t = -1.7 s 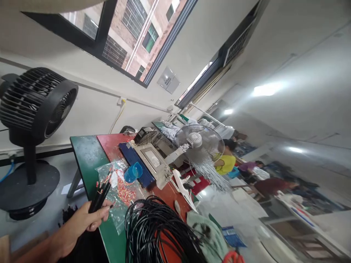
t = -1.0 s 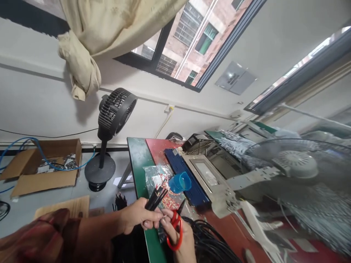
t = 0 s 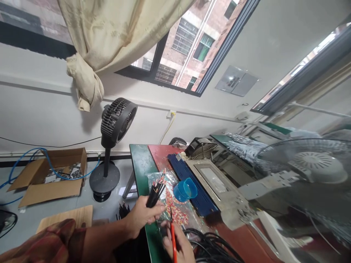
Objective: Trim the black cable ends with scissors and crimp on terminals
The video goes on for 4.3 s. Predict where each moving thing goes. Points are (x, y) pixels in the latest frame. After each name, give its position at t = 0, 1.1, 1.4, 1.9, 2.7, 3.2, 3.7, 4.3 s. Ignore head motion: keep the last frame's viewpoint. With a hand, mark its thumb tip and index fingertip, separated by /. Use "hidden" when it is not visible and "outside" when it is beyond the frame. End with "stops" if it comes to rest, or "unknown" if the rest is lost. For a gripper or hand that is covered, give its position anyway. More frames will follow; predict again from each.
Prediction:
red-handled scissors: (173, 232) (170, 234) (182, 231) (181, 233) (181, 235) (179, 240) (178, 235) (181, 234)
bundle of black cables: (154, 198) (155, 198) (156, 202) (160, 210) (159, 214) (161, 219) (159, 213) (159, 211)
left hand: (167, 205)/(162, 208) (167, 212)/(163, 212) (167, 216)/(165, 215) (171, 230)/(165, 231) (171, 228)/(165, 237) (172, 237)/(166, 241) (171, 228)/(166, 230) (169, 224)/(166, 226)
right hand: (164, 234)/(162, 223) (162, 231)/(166, 249) (171, 227)/(171, 241) (172, 226)/(169, 241) (172, 225)/(169, 238) (173, 232)/(171, 239) (172, 228)/(170, 240) (173, 224)/(168, 237)

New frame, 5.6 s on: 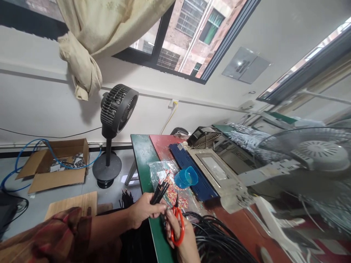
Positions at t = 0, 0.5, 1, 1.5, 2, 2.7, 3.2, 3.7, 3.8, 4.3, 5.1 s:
red-handled scissors: (176, 217) (179, 217) (179, 216) (179, 216) (178, 216) (162, 220) (191, 220) (207, 182) (206, 181) (204, 181) (244, 171)
bundle of black cables: (158, 195) (159, 196) (159, 197) (160, 197) (158, 196) (150, 195) (147, 195) (145, 189) (146, 189) (146, 186) (147, 185)
single black cable: hidden hidden hidden hidden hidden (162, 225) (175, 218) (195, 200) (195, 199) (194, 197) (231, 199)
left hand: (169, 207)/(165, 208) (169, 209)/(166, 210) (170, 210)/(167, 210) (169, 210)/(166, 210) (169, 208)/(166, 209) (161, 199)/(161, 196) (158, 191)/(159, 195) (153, 188)/(158, 194) (153, 188)/(158, 194) (154, 185)/(159, 191) (154, 186)/(157, 193)
right hand: (168, 209)/(166, 221) (172, 209)/(169, 221) (172, 210)/(167, 220) (171, 208)/(166, 220) (169, 209)/(167, 221) (162, 221)/(157, 211) (189, 212)/(184, 200) (196, 176)/(198, 182) (196, 176)/(198, 182) (194, 176)/(196, 180) (235, 168)/(239, 174)

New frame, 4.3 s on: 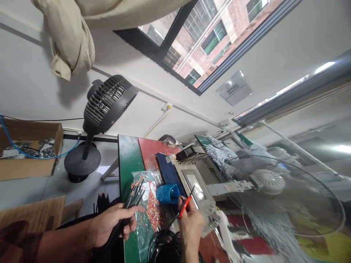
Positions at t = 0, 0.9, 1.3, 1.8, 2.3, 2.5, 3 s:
red-handled scissors: (187, 202) (223, 197) (220, 197) stops
single black cable: (175, 218) (206, 221) (204, 221) stops
left hand: (137, 207)/(142, 214) (138, 212)/(139, 216) (138, 212)/(136, 221) (138, 213)/(136, 225) stops
right hand: (179, 197)/(178, 199) (216, 193)/(216, 197) (214, 193)/(214, 197) stops

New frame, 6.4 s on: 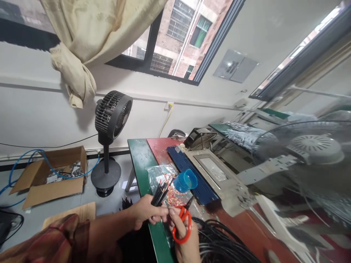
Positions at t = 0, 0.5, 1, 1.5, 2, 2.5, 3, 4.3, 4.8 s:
red-handled scissors: (183, 218) (169, 216) (166, 217) (167, 219) (182, 216) (178, 219) (177, 223) (178, 219) (177, 220)
bundle of black cables: (157, 197) (147, 182) (149, 186) (151, 186) (155, 194) (156, 198) stops
single black cable: (166, 210) (159, 201) (160, 204) (161, 204) (167, 212) (166, 215) (167, 218) (167, 214) (167, 214)
left hand: (171, 211)/(165, 214) (161, 190)/(156, 192) (161, 197)/(158, 199) (162, 197)/(160, 199) (167, 210)/(165, 208) (169, 213)/(165, 213) (168, 218)/(166, 222) (168, 210)/(166, 213) (168, 213)/(167, 218)
right hand: (171, 210)/(169, 216) (161, 214)/(159, 213) (159, 216)/(160, 224) (160, 216)/(166, 228) (175, 208)/(170, 218) (169, 210)/(168, 221) (171, 217)/(169, 224) (173, 210)/(167, 220) (173, 211)/(168, 222)

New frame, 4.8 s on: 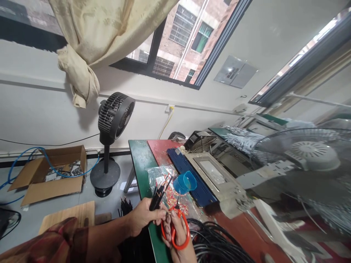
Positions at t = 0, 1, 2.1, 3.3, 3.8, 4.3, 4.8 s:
red-handled scissors: (177, 220) (177, 218) (175, 220) (157, 226) (184, 207) (206, 191) (204, 190)
bundle of black cables: (156, 199) (155, 198) (155, 201) (147, 199) (142, 197) (143, 191) (147, 188)
single black cable: (167, 214) (165, 213) (164, 215) (155, 219) (169, 216) (181, 214) (185, 208)
left hand: (168, 212)/(167, 218) (166, 209)/(162, 216) (165, 213)/(164, 218) (160, 198)/(158, 208) (153, 195)/(155, 203) (151, 195)/(149, 199) (153, 188)/(152, 199)
right hand: (172, 210)/(168, 221) (171, 210)/(168, 223) (168, 210)/(166, 220) (158, 225)/(154, 209) unknown

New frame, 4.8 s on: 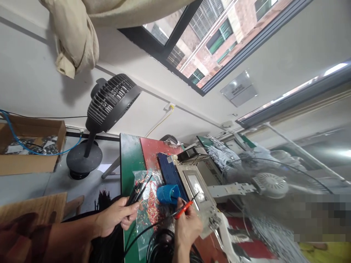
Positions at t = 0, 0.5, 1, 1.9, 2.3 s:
red-handled scissors: (186, 206) (208, 211) (221, 191) (212, 188) (213, 188)
bundle of black cables: (132, 199) (141, 202) stops
single black cable: (164, 220) (186, 226) (199, 209) (193, 204) (193, 204)
left hand: (140, 204)/(136, 212) (148, 207)/(144, 210) stops
right hand: (180, 198)/(179, 202) (205, 200)/(201, 204) (213, 181)/(211, 192) (205, 180)/(206, 188) (205, 183)/(206, 188)

